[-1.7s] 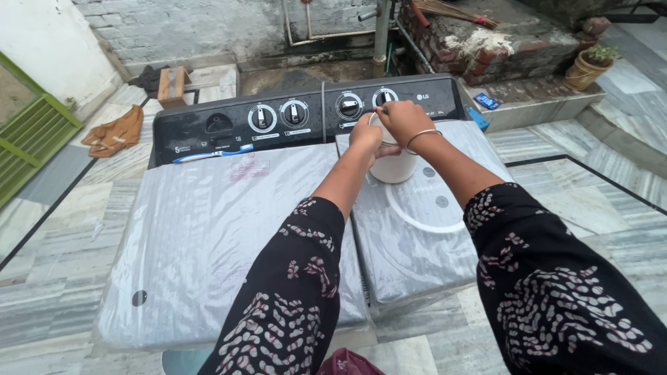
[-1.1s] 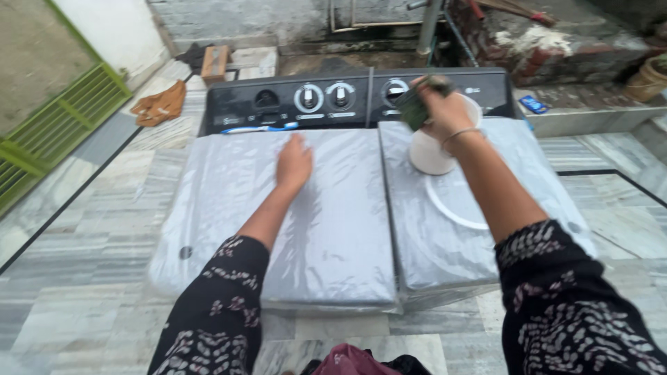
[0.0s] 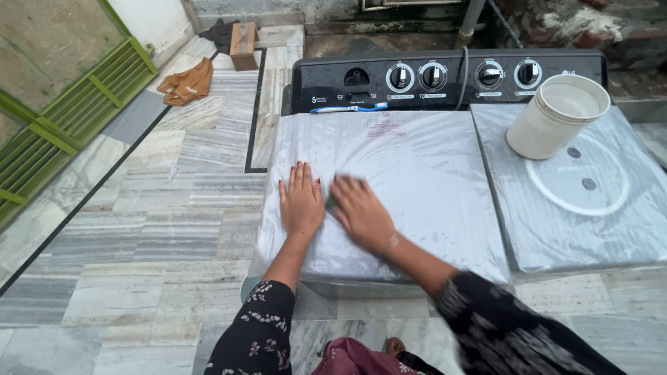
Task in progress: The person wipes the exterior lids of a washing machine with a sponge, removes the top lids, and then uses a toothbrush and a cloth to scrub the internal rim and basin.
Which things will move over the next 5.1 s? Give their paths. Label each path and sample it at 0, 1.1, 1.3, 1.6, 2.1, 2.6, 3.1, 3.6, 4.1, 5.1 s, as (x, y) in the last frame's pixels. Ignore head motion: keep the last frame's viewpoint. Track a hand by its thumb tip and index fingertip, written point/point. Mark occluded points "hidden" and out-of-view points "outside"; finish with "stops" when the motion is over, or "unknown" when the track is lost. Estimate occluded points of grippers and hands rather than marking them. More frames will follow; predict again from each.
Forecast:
green scouring sponge: (335, 196) (458, 155) (432, 129) (345, 155) (441, 132) stops
blue and white toothbrush: (349, 108) (349, 108) (357, 106) (356, 102) (354, 62) (364, 36) (345, 38) (394, 64) (422, 66) (421, 68)
left hand: (317, 182)/(305, 163) (341, 127)/(340, 111) (342, 115)/(347, 108) (345, 108)/(345, 104) (347, 68)/(348, 65) (360, 51)/(359, 42) (350, 48)/(347, 33) (398, 63)/(394, 66) (417, 60)/(420, 70) (321, 102)/(326, 107)
right hand: (336, 213)/(335, 186) (446, 162)/(463, 141) (419, 135)/(440, 117) (341, 175)/(346, 142) (434, 138)/(449, 116) (432, 138)/(448, 117) stops

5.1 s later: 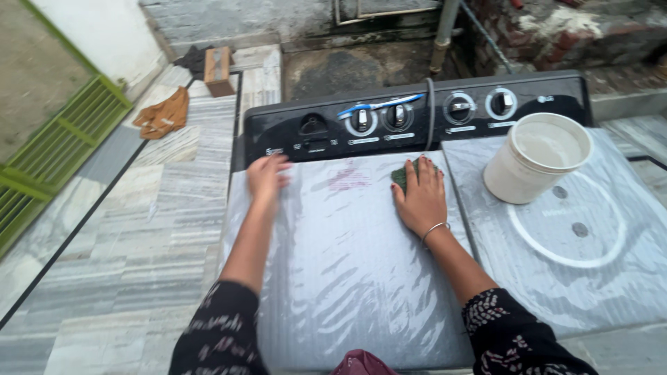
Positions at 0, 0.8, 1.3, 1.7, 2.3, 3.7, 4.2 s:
green scouring sponge: (403, 176) (243, 271) (214, 284) (219, 206) (251, 346) (260, 353) hidden
left hand: (276, 155)/(283, 158) (223, 245)/(241, 254) (205, 256)/(233, 261) (194, 268)/(225, 272) (229, 263)/(251, 271) (228, 293)/(225, 301) (235, 295)/(224, 288)
right hand: (393, 185)/(410, 160) (251, 287)/(236, 270) (219, 316)/(225, 304) (214, 224)/(219, 209) outside/(254, 370) outside/(251, 359) (334, 296)/(349, 267)

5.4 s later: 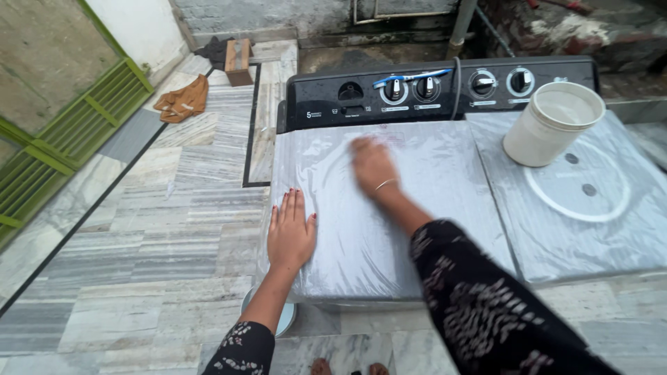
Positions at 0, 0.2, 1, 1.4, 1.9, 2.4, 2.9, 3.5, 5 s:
left hand: (312, 215)/(296, 190) (312, 215)/(297, 190) (309, 218)/(295, 194) (311, 217)/(297, 193) (276, 226)/(261, 211) (276, 245)/(267, 241) (279, 247)/(248, 242) (272, 244)/(243, 240) (284, 246)/(272, 235)
right hand: (352, 162)/(355, 140) (431, 136)/(438, 118) (467, 235)/(487, 208) (407, 139)/(426, 117) (301, 277)/(289, 253) (344, 156)/(350, 135) (269, 244)/(276, 239) (273, 199)/(281, 197) (410, 290)/(408, 272)

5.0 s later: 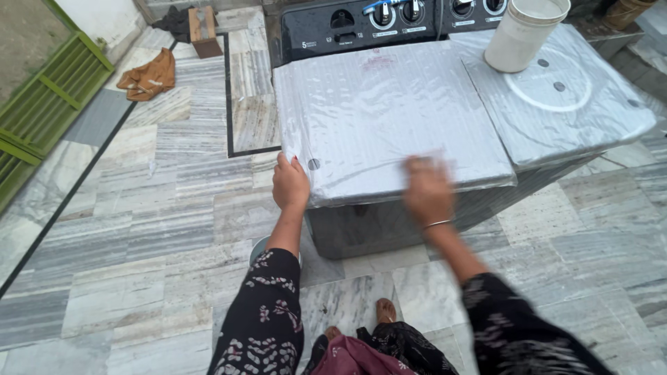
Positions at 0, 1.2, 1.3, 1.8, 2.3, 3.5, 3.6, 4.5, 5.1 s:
green scouring sponge: hidden hidden hidden hidden (473, 151) hidden hidden outside hidden
large plastic-wrapped washer lid: (386, 123) (386, 123) (386, 123) (386, 123) (386, 123) (399, 108) (404, 103) (406, 152) (401, 177)
left hand: (295, 160)/(281, 154) (342, 116)/(330, 94) (344, 109)/(333, 88) (321, 97)/(300, 85) (293, 150)/(277, 161) (301, 134)/(309, 137) (296, 113)/(301, 115) (289, 161)/(279, 159) (289, 171)/(285, 186)
right hand: (413, 175)/(409, 161) (375, 134)/(373, 112) (370, 104)/(366, 82) (453, 80)/(460, 60) (452, 168)/(463, 138) (484, 149)/(477, 137) (501, 118)/(497, 110) (465, 22)/outside (318, 217)/(305, 189)

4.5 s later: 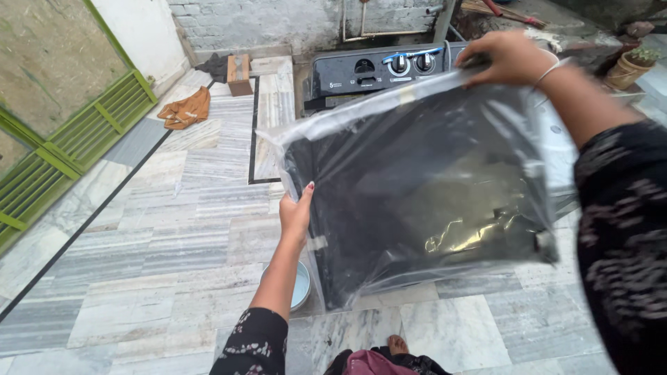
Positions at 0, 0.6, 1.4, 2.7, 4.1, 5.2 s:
large plastic-wrapped washer lid: (417, 185) (412, 211) (416, 210) (425, 209) (420, 203) (414, 204)
left hand: (312, 184)/(302, 182) (309, 195)/(304, 210) (301, 192)/(300, 207) (309, 201)/(298, 208) (317, 214)/(302, 212) (319, 214)/(305, 216)
right hand: (471, 80)/(461, 59) (333, 237)/(323, 210) (352, 275)/(339, 244) (308, 180)/(300, 166) (279, 178)/(281, 181) (347, 140)/(347, 141)

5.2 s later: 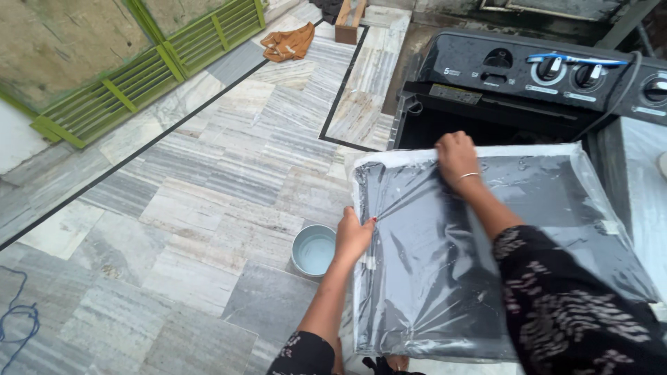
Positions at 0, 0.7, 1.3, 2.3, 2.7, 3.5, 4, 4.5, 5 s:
green scouring sponge: hidden (496, 141) (589, 200) (455, 265) (430, 296) (540, 320) (402, 327) (391, 324) (370, 299)
large plastic-wrapped washer lid: (490, 250) (484, 251) (487, 255) (471, 237) (485, 244) (473, 249) (472, 250) (477, 250) (485, 260)
left hand: (373, 218)/(358, 214) (371, 219)/(354, 211) (367, 220)/(350, 212) (364, 214)/(350, 209) (370, 253)/(358, 232) (375, 287)/(370, 261) (377, 283)/(373, 260) (377, 272)/(373, 256) (345, 256)/(380, 254)
right hand: (438, 144)/(437, 145) (502, 149)/(506, 144) (605, 211)/(589, 194) (470, 294)/(462, 259) (445, 318)/(448, 293) (562, 333)/(557, 320) (417, 335)/(415, 322) (395, 329)/(397, 315) (373, 305)/(366, 295)

